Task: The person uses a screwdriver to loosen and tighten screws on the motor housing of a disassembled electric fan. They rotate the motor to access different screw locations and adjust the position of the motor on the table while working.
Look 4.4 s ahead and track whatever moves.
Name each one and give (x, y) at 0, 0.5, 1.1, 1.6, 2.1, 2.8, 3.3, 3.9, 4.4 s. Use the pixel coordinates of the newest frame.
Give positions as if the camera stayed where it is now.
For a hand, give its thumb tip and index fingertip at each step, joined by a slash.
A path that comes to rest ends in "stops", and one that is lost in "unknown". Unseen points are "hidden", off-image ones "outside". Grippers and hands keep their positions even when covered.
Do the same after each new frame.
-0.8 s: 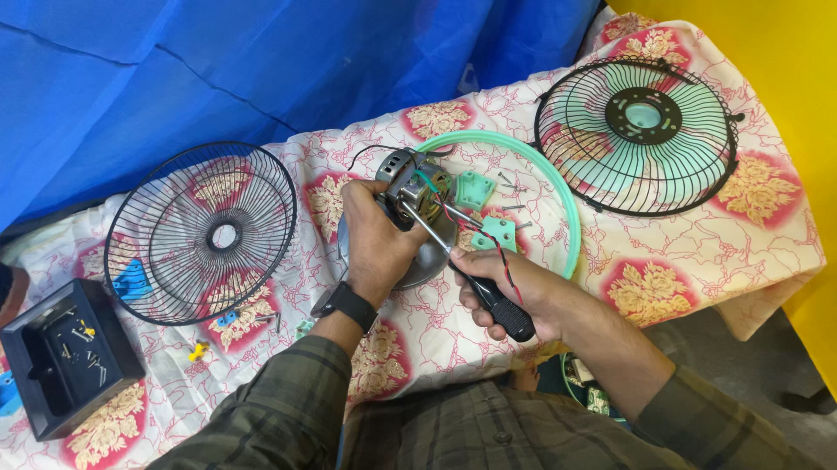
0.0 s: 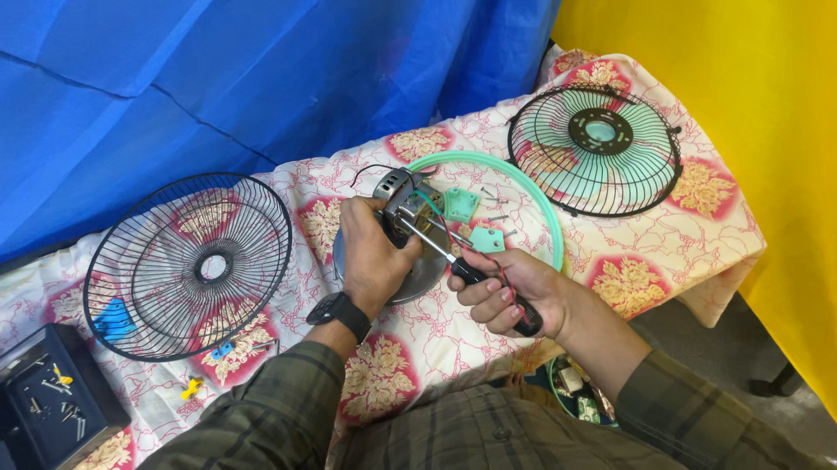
black-handled screwdriver: (476, 281) (501, 291) (555, 247) (537, 263) (490, 277) (468, 283) (467, 278) (472, 277) (475, 277)
left hand: (415, 237)/(379, 204) (416, 235)/(378, 204) (425, 231)/(369, 200) (417, 229)/(372, 190) (419, 229)/(374, 199) (407, 234)/(363, 213) (408, 234)/(366, 212) (413, 228)/(367, 205) (413, 234)/(362, 197)
right hand: (463, 247)/(463, 280) (473, 274)/(488, 292) (535, 237)/(534, 249) (513, 254)/(519, 267) (481, 287)/(482, 278) (456, 287)/(457, 265) (457, 284)/(457, 274) (456, 258)/(448, 281) (459, 272)/(465, 294)

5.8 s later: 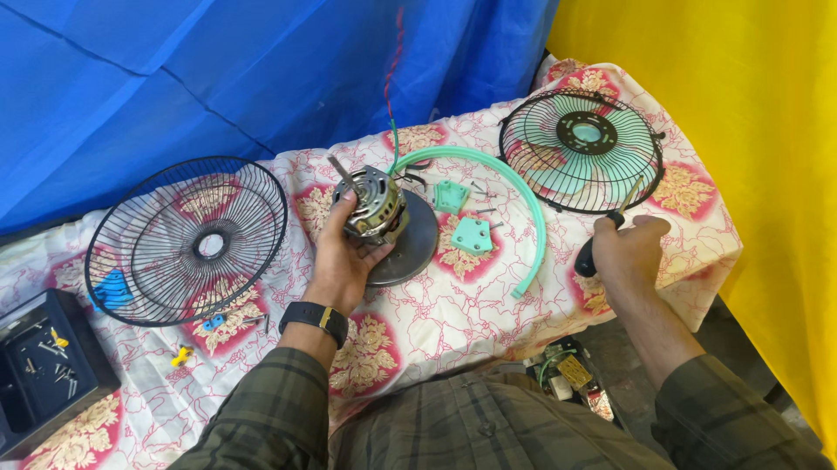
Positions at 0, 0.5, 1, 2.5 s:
metal fan motor with wires: (371, 205) (360, 214) (367, 208) (399, 222)
left hand: (346, 198)/(365, 199) (322, 206)/(369, 206) (335, 204)/(367, 202) (402, 240)/(366, 197)
right hand: (603, 224)/(639, 222) (589, 214)/(631, 224) (566, 221)/(617, 211) (416, 256)/(410, 187)

